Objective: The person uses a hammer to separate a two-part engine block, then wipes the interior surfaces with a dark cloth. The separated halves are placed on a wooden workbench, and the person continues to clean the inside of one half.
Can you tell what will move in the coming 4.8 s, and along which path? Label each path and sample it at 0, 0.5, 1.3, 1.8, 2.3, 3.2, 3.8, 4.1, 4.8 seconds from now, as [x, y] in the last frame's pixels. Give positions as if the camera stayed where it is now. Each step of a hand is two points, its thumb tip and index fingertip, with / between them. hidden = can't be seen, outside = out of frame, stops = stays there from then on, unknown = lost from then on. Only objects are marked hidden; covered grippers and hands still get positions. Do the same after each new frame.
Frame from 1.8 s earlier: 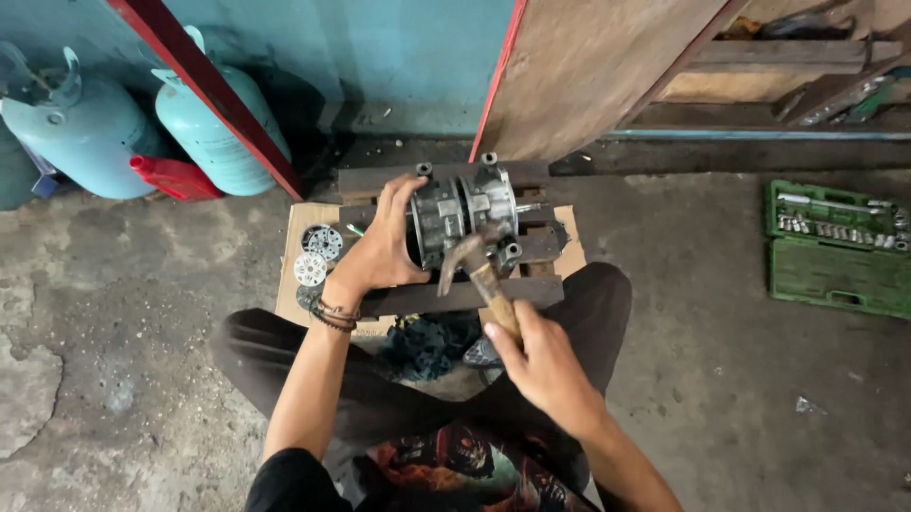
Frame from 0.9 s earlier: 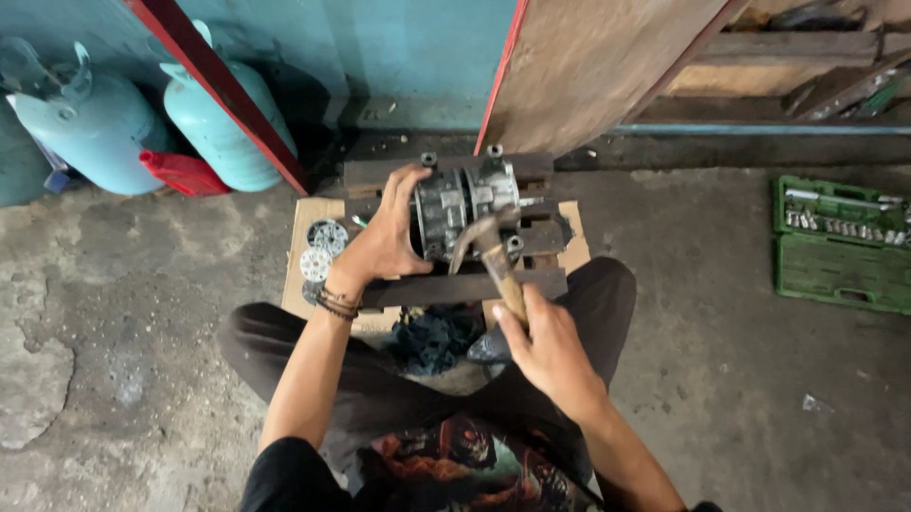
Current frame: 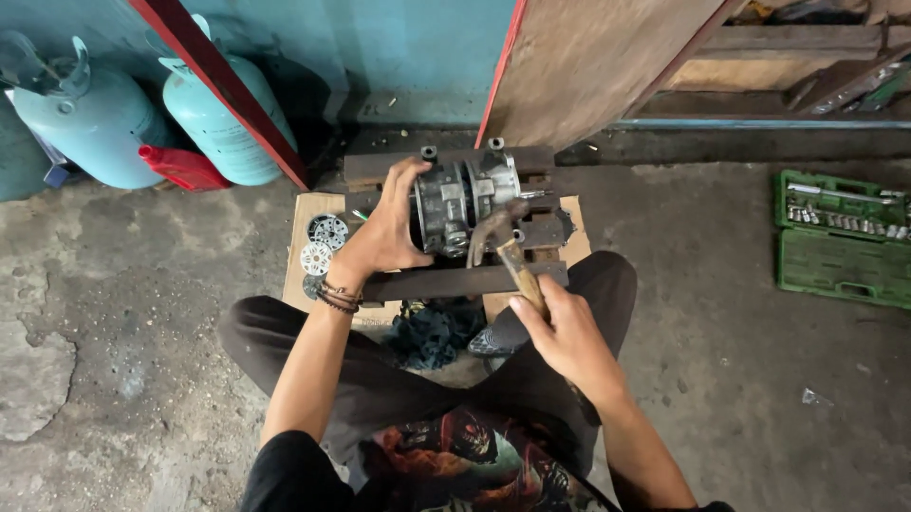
claw hammer with wooden handle: [531, 290] [584, 289] [555, 264] [554, 273] [554, 280] [554, 280] [554, 280] [554, 280] [594, 250]
left hand: [428, 259]/[430, 164] [442, 267]/[423, 153] [452, 257]/[407, 153] [452, 258]/[407, 153] [448, 259]/[416, 151] [441, 253]/[420, 157] [446, 258]/[420, 160] stops
right hand: [514, 306]/[527, 309] [569, 294]/[579, 294] [539, 256]/[560, 251] [532, 256]/[559, 252] [497, 267]/[520, 155] [504, 258]/[512, 145] [501, 262]/[511, 146] [511, 264]/[563, 161] [587, 256]/[600, 249]

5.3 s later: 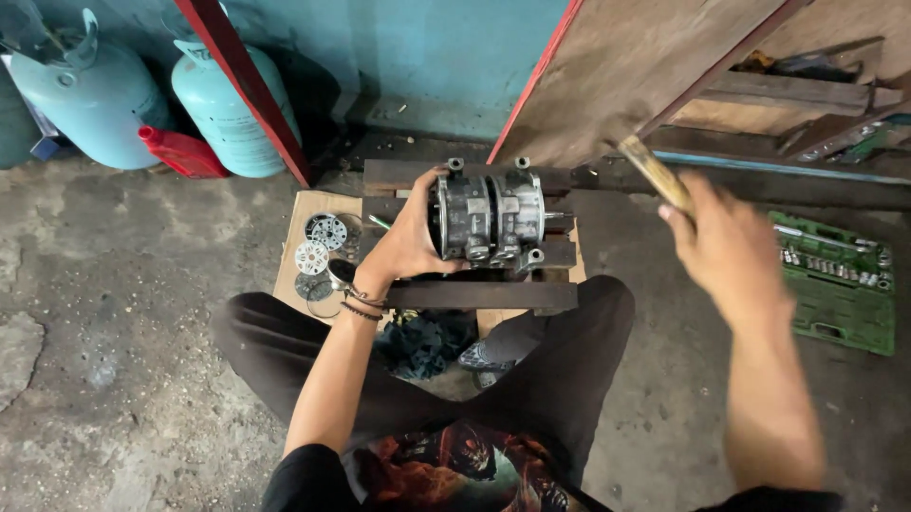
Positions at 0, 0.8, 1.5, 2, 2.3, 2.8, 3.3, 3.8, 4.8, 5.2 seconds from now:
claw hammer with wooden handle: [680, 196] [606, 110] [587, 122] [578, 129] [580, 130] [590, 129] [618, 213] [605, 284] [596, 293] [598, 256]
right hand: [678, 205]/[688, 175] [574, 114]/[598, 123] [554, 130]/[609, 133] [543, 137]/[589, 142] [549, 142]/[599, 143] [556, 141]/[604, 145] [607, 211]/[622, 205] [578, 298]/[576, 263] [589, 308]/[584, 277] [567, 257]/[591, 236]

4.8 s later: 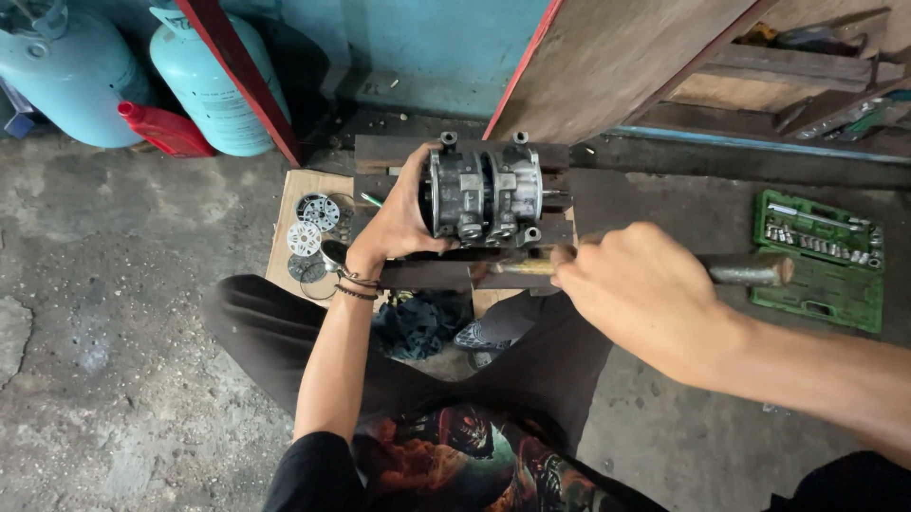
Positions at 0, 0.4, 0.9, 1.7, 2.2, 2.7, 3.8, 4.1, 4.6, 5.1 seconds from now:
claw hammer with wooden handle: [598, 266] [601, 226] [612, 224] [606, 175] [618, 171] [603, 172] [594, 137] [617, 142] [661, 237] [612, 296]
right hand: [590, 281]/[584, 251] [569, 230]/[593, 208] [578, 228]/[600, 211] [577, 178]/[598, 161] [583, 174]/[610, 165] [570, 174]/[592, 161] [561, 142]/[597, 138] [581, 136]/[621, 131] [633, 242]/[638, 220] [593, 299]/[583, 260]

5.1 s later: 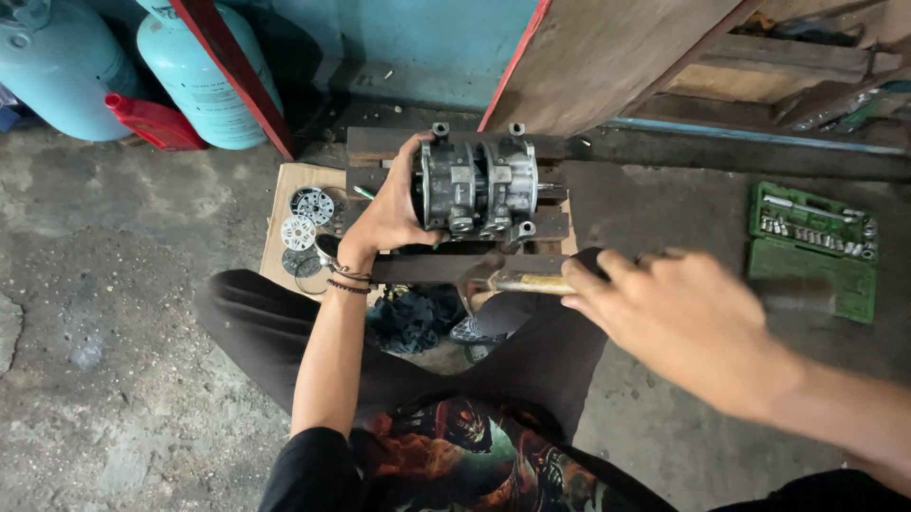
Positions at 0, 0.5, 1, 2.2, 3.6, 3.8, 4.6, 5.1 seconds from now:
claw hammer with wooden handle: [612, 287] [589, 312] [574, 297] [623, 309] [518, 310] [502, 312] [505, 297] [504, 314]
metal block half with pistons and shaft: [448, 185] [450, 185] [452, 185] [450, 180] [449, 161] stops
left hand: [439, 237]/[432, 136] [440, 237]/[433, 136] [445, 237]/[435, 138] [461, 221]/[416, 140] [457, 177]/[419, 131] [455, 179]/[421, 130] [460, 185]/[420, 139] [458, 186]/[416, 139]
right hand: [592, 290]/[582, 251] [598, 314]/[555, 262] [583, 298]/[574, 259] [593, 306]/[609, 275] [501, 327]/[522, 309] [478, 325]/[497, 308] [470, 313]/[481, 296] [478, 326]/[486, 311]

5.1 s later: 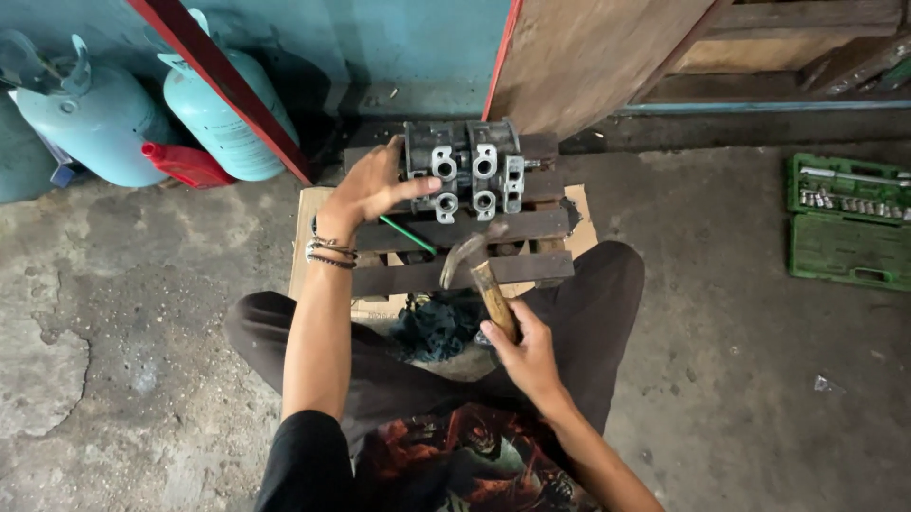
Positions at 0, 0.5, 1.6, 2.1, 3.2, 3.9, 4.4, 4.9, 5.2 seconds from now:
claw hammer with wooden handle: [501, 313] [559, 283] [528, 276] stops
metal block half with pistons and shaft: [433, 169] [430, 171] [432, 173] [418, 186] [439, 189] [439, 190] [431, 194] [439, 193] [454, 201]
metal block half with five bores: [497, 168] [497, 168] [494, 172] [479, 181] [485, 173] stops
left hand: [443, 191]/[405, 150] [437, 190]/[402, 152] [434, 196]/[400, 153] [426, 200]/[422, 166] [411, 148]/[422, 184] [427, 173]/[436, 167] [471, 258]/[429, 113] [481, 231]/[445, 132] [484, 237]/[462, 163]
right hand: [481, 327]/[489, 311] [545, 295]/[554, 269] [491, 218]/[491, 135] [513, 217]/[469, 133] [534, 205]/[482, 126] [534, 206]/[483, 125] [527, 208]/[471, 129] [524, 204]/[484, 120] [525, 207]/[484, 120]

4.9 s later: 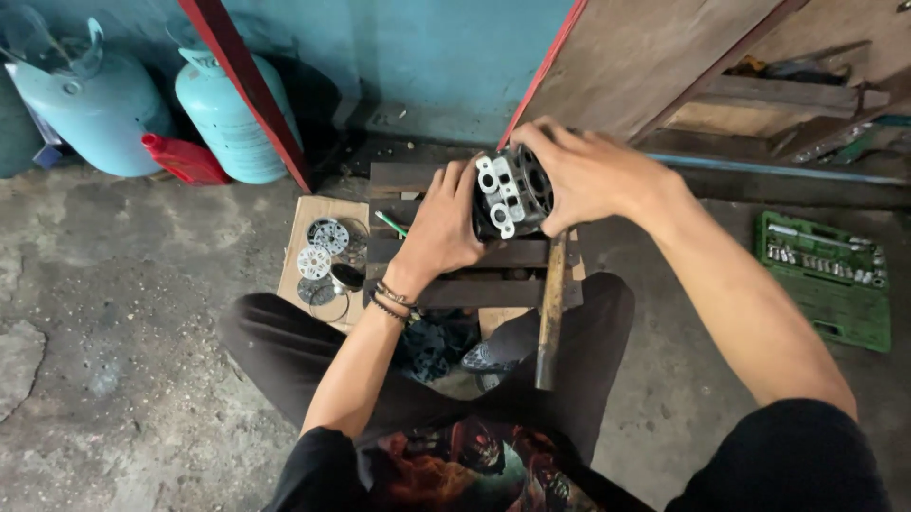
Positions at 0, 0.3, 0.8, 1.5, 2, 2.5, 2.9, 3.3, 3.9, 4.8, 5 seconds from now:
metal block half with pistons and shaft: [471, 210] [485, 219] [477, 215] [479, 211] [485, 205] [486, 214] [490, 213] [481, 207] stops
metal block half with five bores: [514, 191] [519, 194] [492, 187] [496, 180] [502, 179] [510, 165] [549, 128] [622, 137] [662, 278] [484, 329] [455, 327]
left hand: [504, 250]/[484, 154] [508, 256]/[496, 184] [498, 249]/[483, 188] [500, 248]/[475, 189] [502, 247]/[473, 190] [491, 231]/[462, 169] [496, 219]/[470, 162] [492, 214]/[473, 155] [458, 211]/[462, 152] [460, 330]/[443, 281] [424, 340]/[405, 302]
right hand: [557, 229]/[526, 148] [558, 232]/[526, 148] [513, 225]/[485, 142] [509, 227]/[487, 135] [511, 238]/[533, 119] [514, 223]/[555, 134] [563, 185]/[613, 88] [610, 192]/[709, 110] [676, 332]/[735, 252] [492, 386]/[536, 325] [465, 370]/[505, 300]

